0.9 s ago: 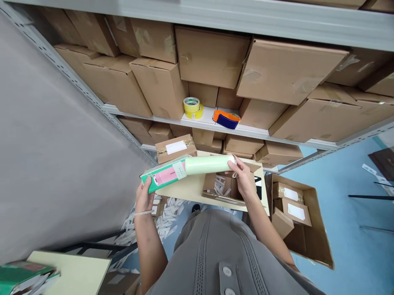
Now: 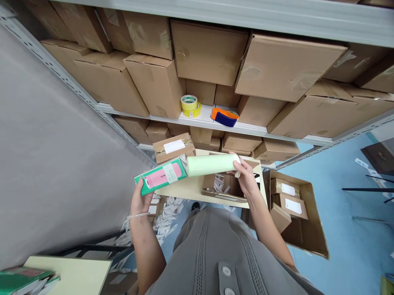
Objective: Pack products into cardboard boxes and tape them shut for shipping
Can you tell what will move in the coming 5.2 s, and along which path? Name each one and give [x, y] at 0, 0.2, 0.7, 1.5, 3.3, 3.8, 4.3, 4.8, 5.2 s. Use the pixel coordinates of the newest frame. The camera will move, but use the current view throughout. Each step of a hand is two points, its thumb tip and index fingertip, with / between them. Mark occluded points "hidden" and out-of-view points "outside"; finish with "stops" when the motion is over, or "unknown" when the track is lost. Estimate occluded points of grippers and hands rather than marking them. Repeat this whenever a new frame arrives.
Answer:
green and pink product box: [161, 175] [162, 178] [165, 178] [193, 169] [224, 181] [224, 183] [225, 180] [227, 175] [227, 175]
left hand: [141, 177]/[147, 174] [143, 178]/[149, 174] [149, 176]/[153, 174] [173, 169]/[172, 164] [210, 179]/[207, 182] unknown
right hand: [235, 162]/[230, 152] [234, 162]/[232, 152] [231, 171]/[231, 153] [212, 172]/[214, 153] unknown

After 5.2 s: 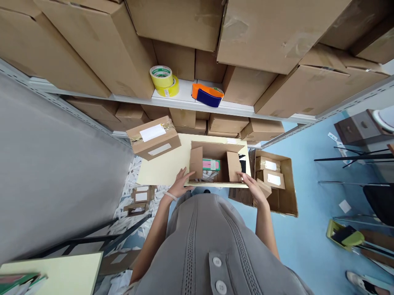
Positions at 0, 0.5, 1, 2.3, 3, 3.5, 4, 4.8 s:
cardboard shipping box with white labels: [215, 164] [216, 165] [212, 165] [176, 165] [183, 160] [179, 160] stops
orange and blue tape dispenser: [207, 95] [207, 95] [207, 95] [207, 95] [207, 95] [204, 96] [201, 129] [194, 153]
left hand: [193, 187]/[194, 173] [194, 178]/[192, 171] [194, 176]/[192, 173] [165, 175]/[159, 175] [187, 174]/[181, 157] [179, 175]/[177, 157] [179, 176]/[177, 157] [180, 162]/[181, 157]
right hand: [243, 173]/[237, 172] [247, 158]/[238, 158] [239, 160]/[239, 160] [179, 157]/[178, 147] [190, 126]/[189, 119] [203, 99]/[206, 92] [199, 123]/[204, 131] [199, 142]/[205, 149]

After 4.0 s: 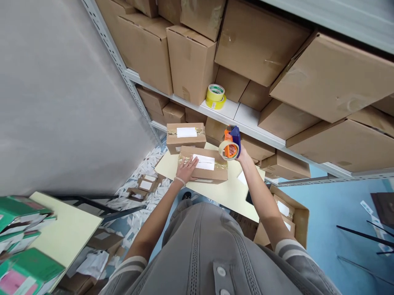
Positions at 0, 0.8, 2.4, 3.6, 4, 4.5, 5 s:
orange and blue tape dispenser: [231, 143] [216, 162] [203, 163] [202, 162] [221, 159] [245, 165] [236, 164]
left hand: [195, 178]/[200, 160] [203, 165]/[204, 161] unknown
right hand: [232, 138]/[234, 146] [225, 154]/[228, 163] [211, 154]/[212, 163] [210, 155]/[211, 163] [228, 150]/[230, 160] [251, 158]/[254, 165] [239, 155]/[242, 161]

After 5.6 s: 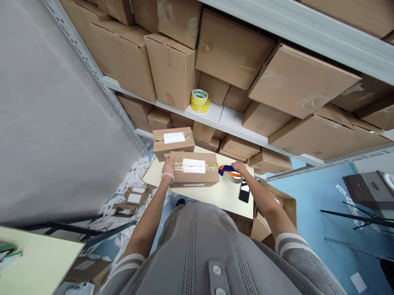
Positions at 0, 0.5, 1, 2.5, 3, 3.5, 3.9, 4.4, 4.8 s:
cardboard shipping box with white labels: [194, 169] [194, 169] [194, 168] [194, 171] [200, 174] stops
orange and blue tape dispenser: [230, 172] [231, 179] [233, 120] [225, 118] stops
left hand: [171, 159]/[171, 158] [171, 160]/[171, 158] [171, 159]/[171, 158] [170, 161]/[172, 164] [166, 166]/[175, 167] [173, 170]/[176, 175] [174, 172]/[177, 175] [174, 169]/[177, 173] [167, 168]/[172, 174]
right hand: [233, 164]/[234, 167] [236, 170]/[237, 173] [234, 123]/[237, 126] unknown

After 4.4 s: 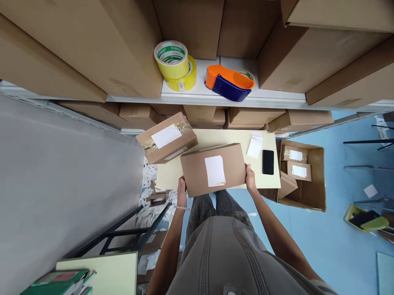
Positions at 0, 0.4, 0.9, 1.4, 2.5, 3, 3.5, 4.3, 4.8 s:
cardboard shipping box with white labels: [214, 170] [214, 169] [211, 171] [213, 174] [214, 177] [218, 169] [220, 171] [209, 161] [224, 158]
left hand: [182, 179]/[188, 177] [173, 180]/[183, 182] [174, 183]/[186, 182] [183, 181]/[186, 180] [190, 188]/[191, 187] [179, 188]/[187, 187] [182, 197]/[191, 193] [218, 196]/[209, 179] [257, 191]/[253, 175]
right hand: [249, 164]/[238, 164] [255, 160]/[247, 166] [248, 159]/[244, 169] [245, 162]/[237, 165] [245, 170]/[237, 167] [261, 166]/[246, 165] [255, 168]/[247, 170] [228, 176]/[226, 176] [234, 179]/[232, 182]

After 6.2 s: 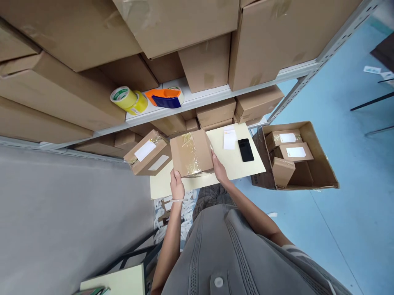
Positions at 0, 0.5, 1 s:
cardboard shipping box with white labels: [191, 153] [186, 148] [188, 145]
left hand: [176, 171]/[177, 167] [170, 166]/[170, 163] [190, 164]/[182, 153]
right hand: [213, 155]/[211, 150] [205, 149]/[203, 145] [221, 150]/[221, 148]

